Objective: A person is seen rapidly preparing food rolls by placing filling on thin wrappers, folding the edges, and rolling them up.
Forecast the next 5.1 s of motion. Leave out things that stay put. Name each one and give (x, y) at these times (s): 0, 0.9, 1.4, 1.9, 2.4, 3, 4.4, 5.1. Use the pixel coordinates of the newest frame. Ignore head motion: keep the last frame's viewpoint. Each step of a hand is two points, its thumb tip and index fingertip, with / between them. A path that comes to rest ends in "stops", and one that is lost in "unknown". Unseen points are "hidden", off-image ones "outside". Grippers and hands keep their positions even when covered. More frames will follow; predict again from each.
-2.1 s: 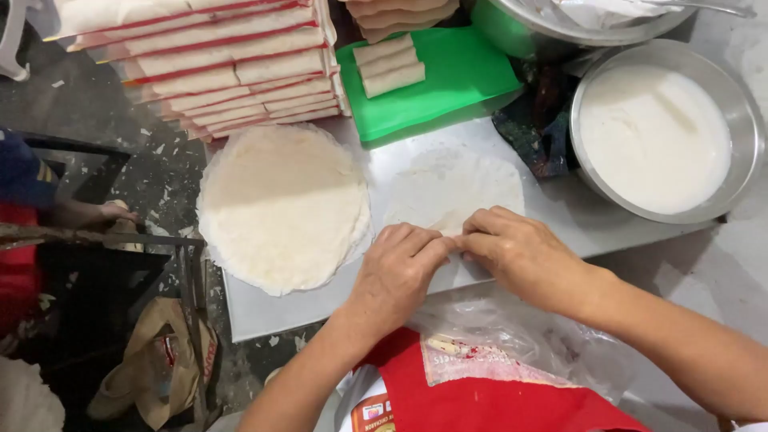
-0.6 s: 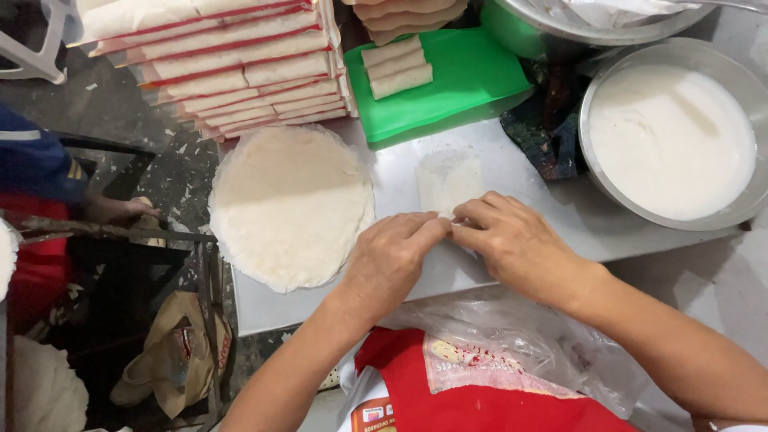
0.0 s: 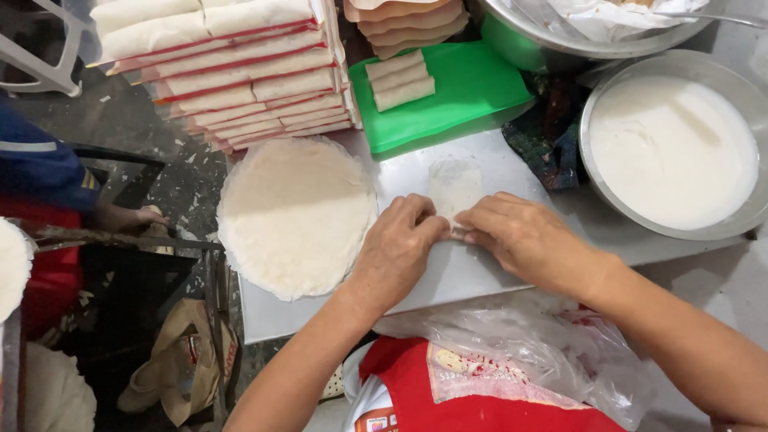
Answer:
thin wrapper rolled into a spring roll: (455, 211) (456, 200) (457, 193) (453, 174) (451, 157) (404, 110) (378, 116) (378, 116)
left hand: (441, 225)/(436, 232) (437, 202)/(438, 205) (429, 196)/(430, 192) (435, 180)/(430, 170) (439, 155)/(440, 137) (337, 112)/(344, 111) (234, 256)/(192, 228) (292, 313)/(203, 246)
right hand: (465, 234)/(464, 234) (471, 214)/(470, 215) (474, 190)/(467, 190) (475, 177)/(470, 174) (462, 180)/(455, 137) (435, 99)/(421, 96) (305, 254)/(296, 237) (321, 277)/(318, 280)

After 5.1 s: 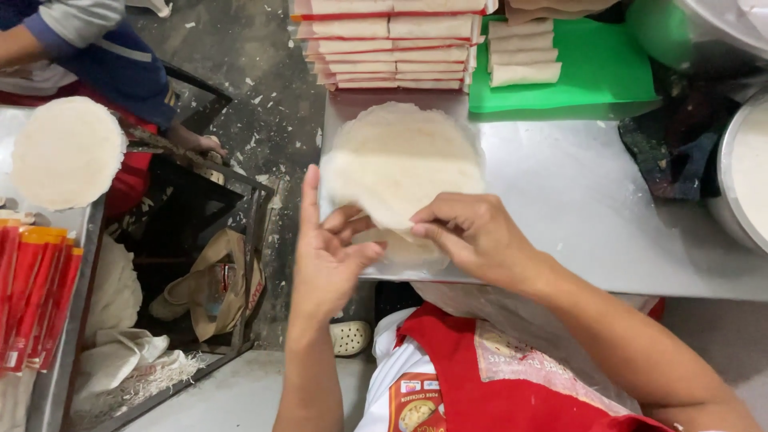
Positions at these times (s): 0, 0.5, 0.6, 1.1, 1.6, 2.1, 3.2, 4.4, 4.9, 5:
thin wrapper rolled into a spring roll: (402, 168) (453, 189) (457, 189) (457, 187) (456, 185) (451, 192) (474, 186) (494, 216) (497, 224) (499, 225)
thin bunch of round wrappers: (402, 172) (451, 192) (454, 192) (455, 191) (454, 190) (449, 195) (450, 210) (488, 226) (487, 246) (491, 245)
left hand: (385, 252)/(308, 170) (390, 217)/(390, 194) (393, 216)/(396, 192) (394, 214)/(402, 195) (403, 221)/(403, 202) (429, 232)/(407, 200) (420, 191)/(394, 144) (437, 224)/(437, 185) (453, 213)/(450, 185) (459, 207)/(461, 186)
right hand: (415, 226)/(411, 228) (420, 211)/(419, 204) (406, 227)/(412, 202) (411, 223)/(414, 198) (407, 233)/(413, 195) (428, 211)/(417, 198) (493, 191)/(493, 157) (464, 223)/(462, 201) (502, 192)/(493, 183) (478, 210)/(488, 172)

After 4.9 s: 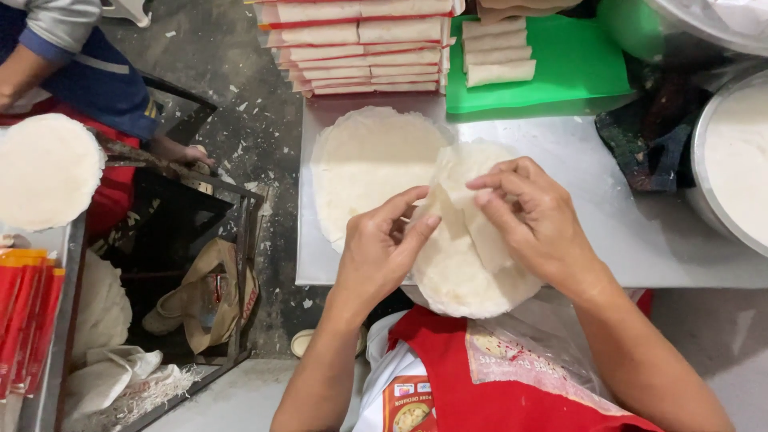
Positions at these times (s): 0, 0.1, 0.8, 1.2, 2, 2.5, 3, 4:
thin wrapper rolled into a spring roll: (475, 228) (476, 229) (474, 232) (505, 198) (690, 210) (540, 187) (528, 192) (534, 216)
thin bunch of round wrappers: (468, 250) (471, 249) (454, 249) (410, 198) (383, 180) (378, 182) stops
left hand: (432, 219)/(428, 191) (437, 213)/(439, 192) (463, 175)/(458, 159) (377, 143)/(382, 147) (304, 156)/(302, 158) (433, 213)/(427, 199) (425, 250)/(425, 254) (544, 293)/(529, 267)
right hand: (479, 196)/(471, 187) (456, 215)/(465, 177) (463, 183)/(476, 149) (531, 152)/(534, 143) (746, 153)/(754, 122) (612, 188)/(648, 124) (547, 255)/(537, 225) (682, 239)/(721, 203)

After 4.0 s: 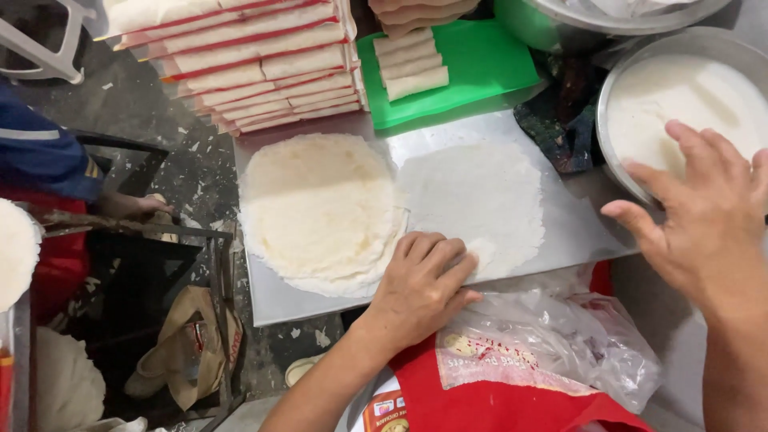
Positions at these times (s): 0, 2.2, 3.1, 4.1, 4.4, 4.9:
metal fork: hidden outside (593, 136) (519, 242) (552, 225) (609, 79)
portion of brown filling: hidden hidden (541, 119) (469, 240) stops
left hand: (487, 288)/(468, 265) (460, 276)/(457, 281) (451, 266)/(452, 276) (461, 267)/(452, 274) (459, 266)/(452, 274) (457, 253)/(449, 267)
right hand: (605, 209)/(633, 169) outside (667, 161)/(640, 152) (583, 257)/(544, 237) (619, 234)/(569, 218) (705, 123)/(648, 86)

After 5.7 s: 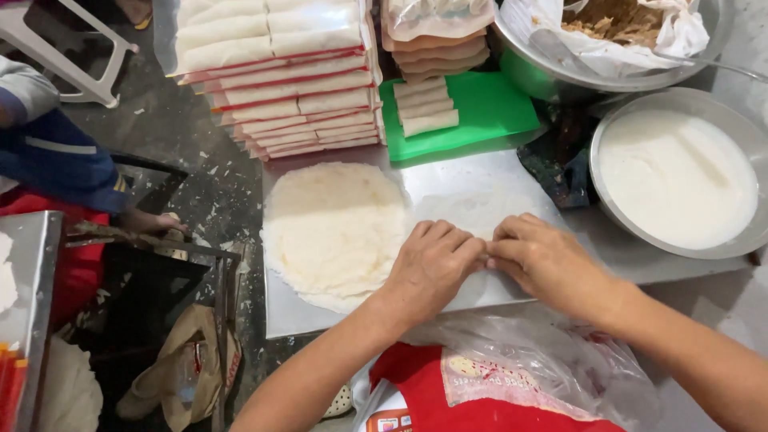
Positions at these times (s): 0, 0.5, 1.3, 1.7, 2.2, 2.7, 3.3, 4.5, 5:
thin wrapper rolled into a spring roll: (480, 228) (480, 250) (483, 242) (486, 243) (487, 244) (460, 242) (477, 239) (478, 245) (474, 245)
left hand: (482, 259)/(480, 249) (477, 277)/(474, 276) (485, 263)/(485, 257) (490, 264)/(484, 259) (459, 260)/(503, 252) (423, 264)/(435, 258) (473, 262)/(479, 254) (461, 258)/(471, 261) (470, 263)/(467, 263)
right hand: (489, 262)/(491, 261) (494, 279)/(488, 277) (502, 265)/(499, 264) (505, 252)/(500, 258) (547, 265)/(542, 256) (491, 259)/(468, 260) (491, 258)/(486, 264) (504, 229)/(461, 226) (485, 270)/(488, 263)

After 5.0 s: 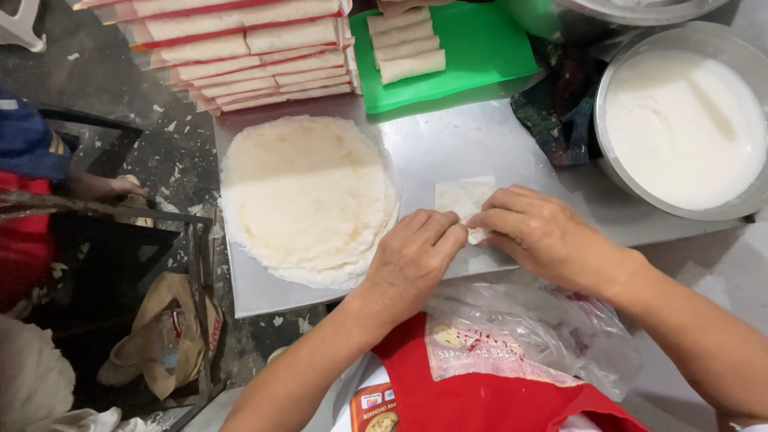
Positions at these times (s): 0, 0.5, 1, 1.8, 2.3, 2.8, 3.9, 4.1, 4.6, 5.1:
thin wrapper rolled into a spring roll: (467, 212) (466, 205) (467, 198) (468, 192) (477, 184) (459, 143) (418, 78) (407, 86) stops
left hand: (463, 235)/(459, 234) (458, 220)/(451, 221) (447, 210)/(450, 209) (442, 197)/(450, 184) (450, 176)/(465, 162) (449, 152)/(458, 136) (378, 101)/(389, 65) (280, 93)/(285, 71) (245, 88)/(251, 82) (375, 100)/(377, 86)
right hand: (479, 240)/(481, 232) (474, 214)/(475, 218) (477, 207)/(473, 206) (478, 199)/(478, 192) (480, 204)/(474, 169) (474, 145)/(468, 136) (466, 59)/(449, 39) (413, 91)/(406, 93) (329, 248)/(337, 227) (438, 86)/(441, 73)

